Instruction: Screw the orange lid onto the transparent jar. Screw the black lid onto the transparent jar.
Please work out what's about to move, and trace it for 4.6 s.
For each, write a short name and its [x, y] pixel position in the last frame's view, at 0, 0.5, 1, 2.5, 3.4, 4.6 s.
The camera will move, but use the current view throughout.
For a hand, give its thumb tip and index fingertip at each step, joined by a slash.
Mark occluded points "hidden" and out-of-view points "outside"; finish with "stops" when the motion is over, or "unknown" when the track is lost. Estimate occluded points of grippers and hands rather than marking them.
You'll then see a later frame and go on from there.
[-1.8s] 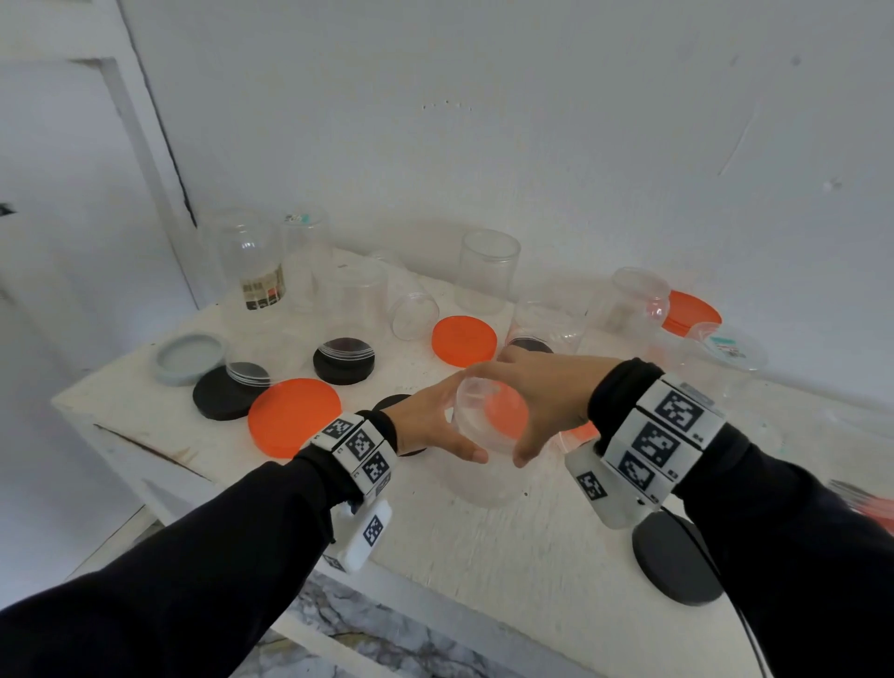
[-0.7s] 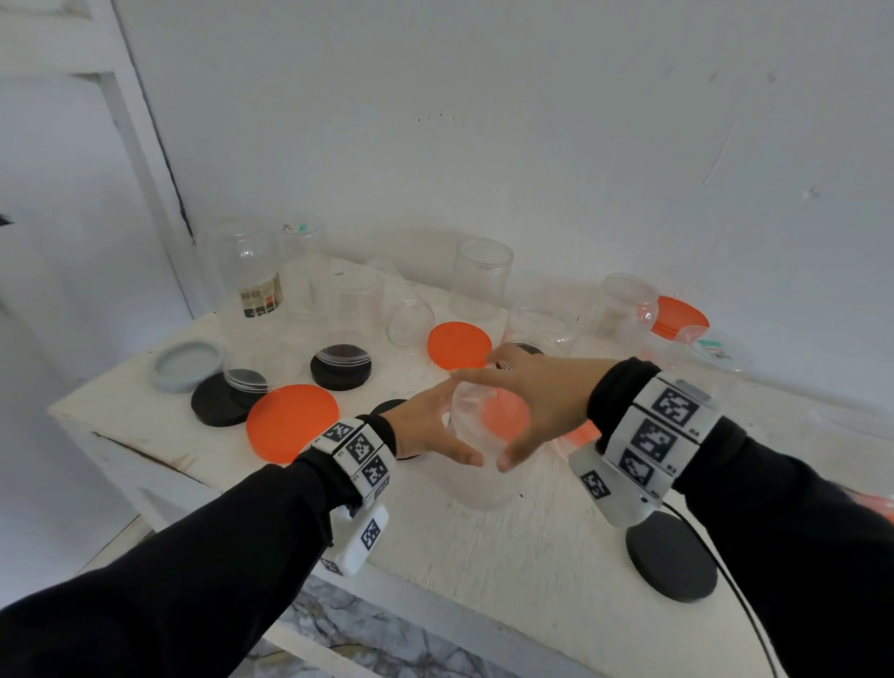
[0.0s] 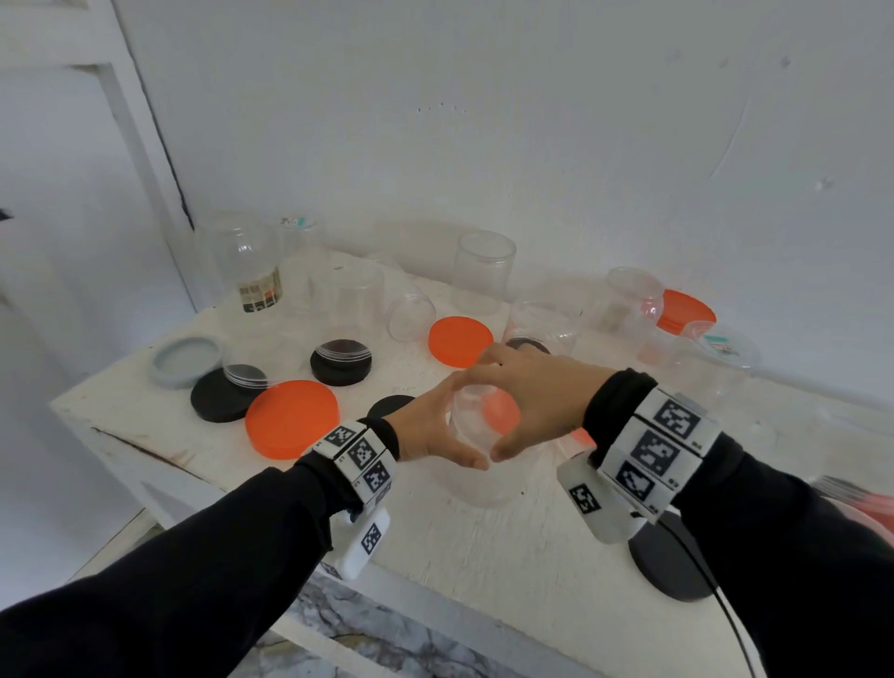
clear plastic jar: [482, 453] [486, 453] [488, 456] [470, 275] [474, 289] [475, 301]
clear round lid: [486, 414] [485, 405] [485, 410] [489, 259] [485, 268] [484, 273]
left hand: [493, 462]/[493, 376] [501, 462]/[494, 378] [504, 468]/[496, 380] [378, 293]/[380, 260] stops
right hand: [479, 457]/[449, 382] [465, 436]/[468, 366] [465, 438]/[464, 368] [456, 281]/[495, 230] [461, 297]/[488, 243] [469, 292]/[479, 263]

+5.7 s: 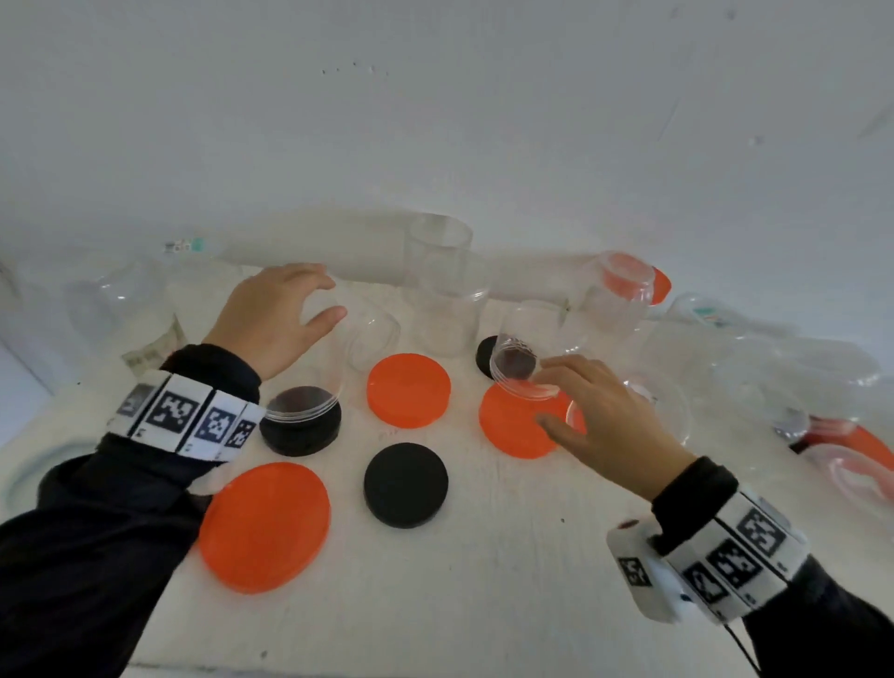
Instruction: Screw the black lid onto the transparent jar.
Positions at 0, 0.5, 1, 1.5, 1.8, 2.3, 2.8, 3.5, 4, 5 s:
orange lid: [408, 390] [408, 390] [426, 396] [465, 395] [512, 415] [552, 418] [628, 474] [655, 511] [630, 505] [624, 507]
short transparent jar: [636, 408] [636, 408] [631, 438] [596, 454] [597, 479] [602, 474] [635, 507] [631, 529] [599, 519] [595, 525]
left hand: [343, 305]/[334, 281] [451, 437]/[460, 366] [432, 431]/[448, 363] [476, 432]/[481, 353] [516, 467]/[522, 369] [555, 470]/[542, 360] [621, 526]/[614, 416] [643, 573]/[648, 462] [593, 570]/[585, 429] [588, 562]/[582, 448]
right hand: [534, 417]/[529, 376] [610, 473]/[614, 363] [630, 483]/[613, 384] [598, 510]/[617, 412] [604, 543]/[616, 437] [604, 539]/[618, 438] [611, 568]/[618, 454] [600, 572]/[611, 456] [611, 570]/[564, 428] [581, 554]/[569, 428]

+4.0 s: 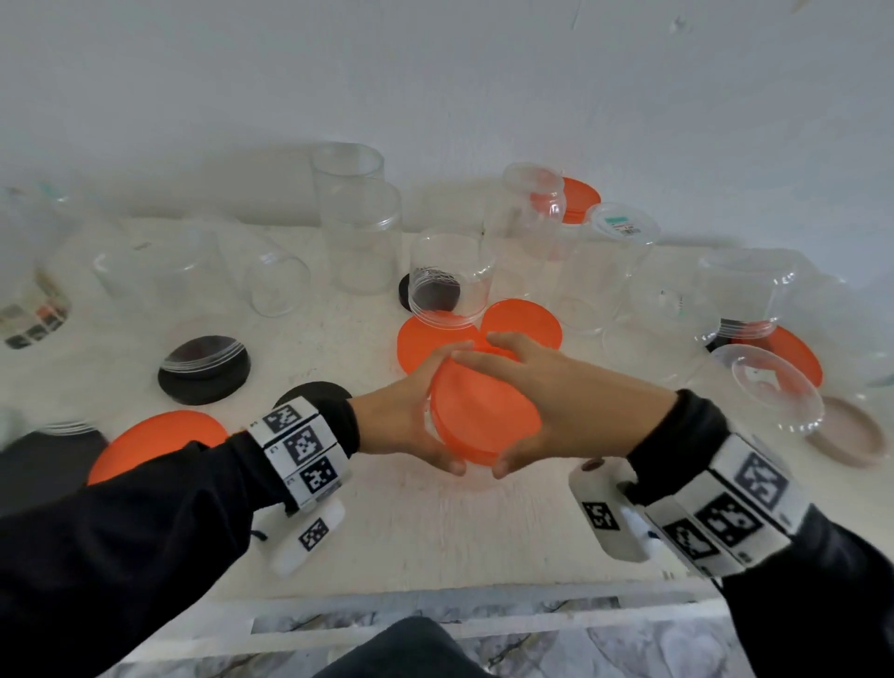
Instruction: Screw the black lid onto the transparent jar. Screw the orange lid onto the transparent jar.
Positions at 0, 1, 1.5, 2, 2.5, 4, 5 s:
short transparent jar: [478, 429] [481, 437] [482, 438] [480, 439] [479, 442] [479, 442] [480, 450]
left hand: [470, 477]/[481, 347] [471, 472]/[484, 368] [470, 474]/[482, 368] [470, 475]/[479, 368] [467, 474]/[482, 365] [471, 477]/[483, 374] [464, 475]/[483, 377]
right hand: [487, 475]/[447, 345] [457, 464]/[460, 346] [462, 468]/[447, 356] [489, 473]/[435, 369] [497, 480]/[421, 390] [438, 460]/[447, 359] [468, 489]/[435, 372]

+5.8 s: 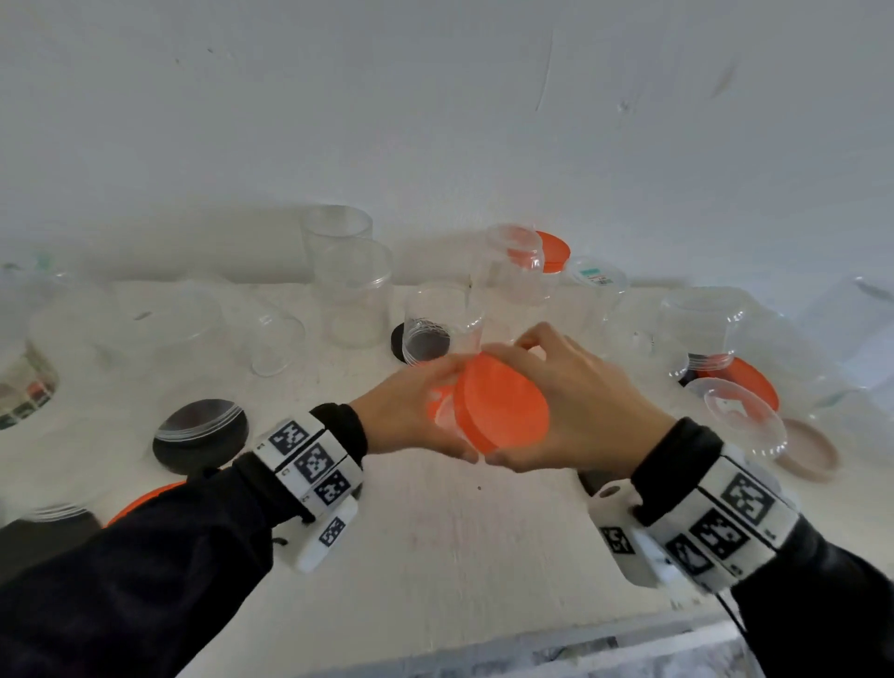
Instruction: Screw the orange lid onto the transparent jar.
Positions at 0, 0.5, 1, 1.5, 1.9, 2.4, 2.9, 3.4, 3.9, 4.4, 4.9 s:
orange lid: [501, 405] [624, 214] [645, 194] [603, 242] [576, 249] stops
short transparent jar: [472, 411] [584, 230] [621, 219] [592, 266] [567, 273] stops
tall transparent jar with sticker: [584, 308] [584, 308] [584, 308] [584, 308] [584, 308] [584, 308] [584, 308] [584, 308] [607, 284] [639, 263] [638, 272]
left hand: [483, 459]/[494, 357] [461, 293]/[463, 268] [479, 305]/[450, 272] [479, 310]/[447, 277] [472, 311]/[449, 277] [488, 303]/[454, 275] [483, 304]/[447, 277] [473, 308]/[449, 276] [498, 297]/[454, 267] [625, 483]/[643, 426] [600, 500]/[641, 454]
right hand: [483, 463]/[475, 347] [582, 256]/[643, 154] [619, 212]/[650, 163] [583, 254]/[591, 218] [558, 265]/[560, 234] [566, 237]/[569, 219] [628, 179]/[612, 144] [568, 309]/[567, 247] [606, 306]/[604, 225] [666, 299]/[706, 236] [656, 309]/[710, 257]

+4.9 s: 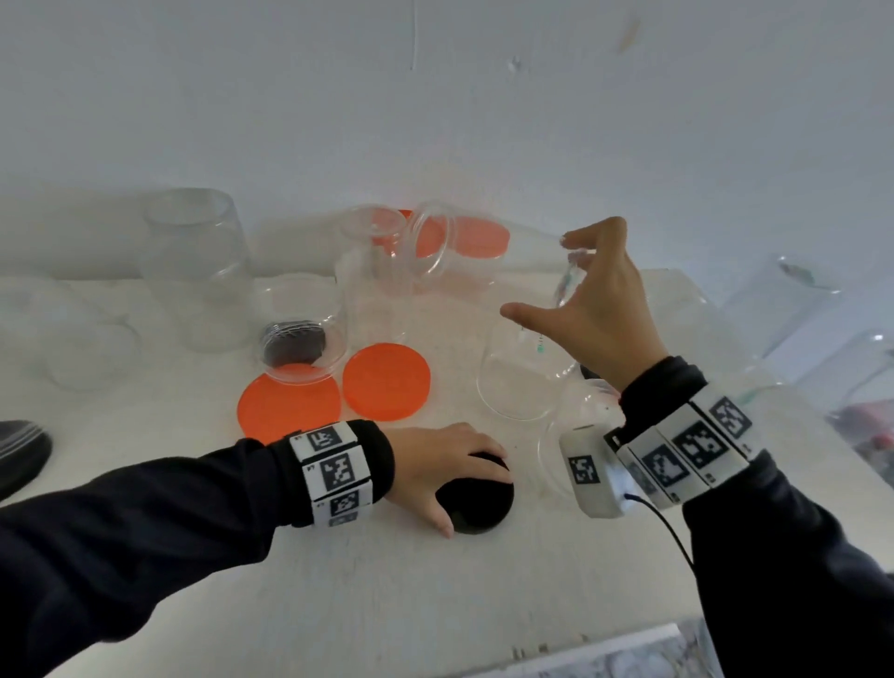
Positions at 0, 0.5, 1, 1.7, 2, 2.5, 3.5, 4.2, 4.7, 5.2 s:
tall transparent jar with sticker: [496, 260] [403, 268] [353, 354] [361, 398] [359, 417] [344, 423] [337, 440] stops
black lid: [475, 492] [333, 419] [193, 373] [260, 346] [325, 363] [329, 367] [322, 378] [318, 374] [312, 374] [323, 377]
left hand: [458, 526]/[514, 469] [339, 462]/[367, 386] [198, 404]/[194, 329] [266, 382]/[244, 309] [336, 399]/[328, 325] [339, 437]/[307, 301] [348, 435]/[326, 351] [357, 438]/[326, 347] stops
right hand: [503, 305]/[569, 240] [407, 352]/[450, 270] [344, 444]/[378, 372] [335, 477]/[351, 382] [338, 474]/[348, 385] [346, 480]/[361, 354] [357, 421]/[236, 381] [310, 441]/[261, 354] [284, 432]/[266, 363] [341, 433]/[238, 373]

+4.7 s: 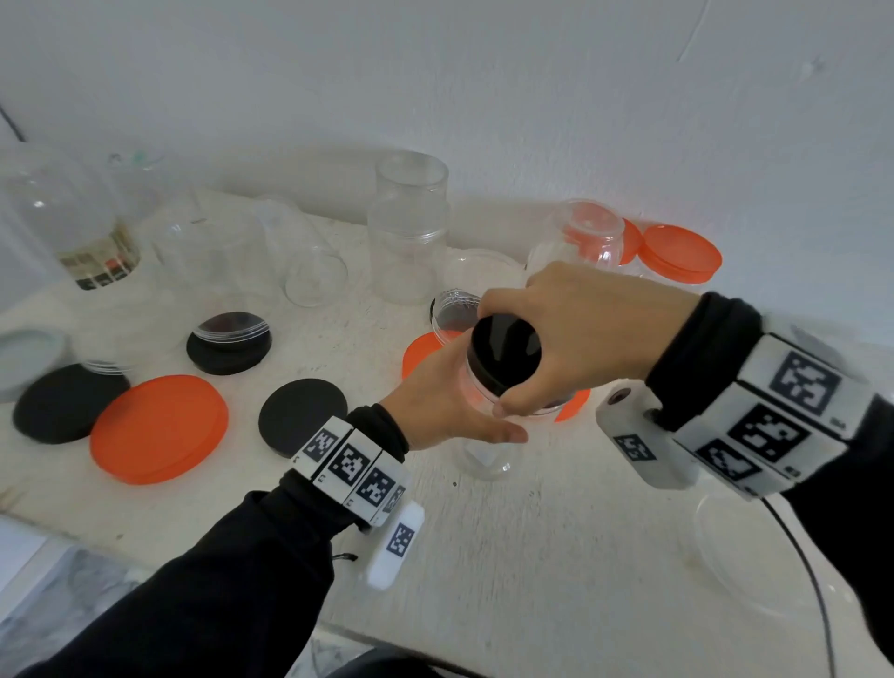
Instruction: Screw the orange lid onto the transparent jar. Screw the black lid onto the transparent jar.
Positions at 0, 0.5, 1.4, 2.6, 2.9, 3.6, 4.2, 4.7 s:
black lid: [513, 358] [519, 363] [512, 362] [509, 364] [518, 377] stops
left hand: [530, 435]/[521, 335] [529, 438]/[519, 341] [519, 438]/[515, 345] [527, 443]/[523, 346] [523, 439]/[533, 336] [515, 441]/[521, 346] stops
right hand: [484, 406]/[477, 334] [530, 425]/[450, 336] [499, 426]/[464, 340] [470, 414]/[477, 334] [535, 444]/[438, 361] [523, 447]/[441, 362] [510, 445]/[438, 358] [503, 441]/[439, 356]

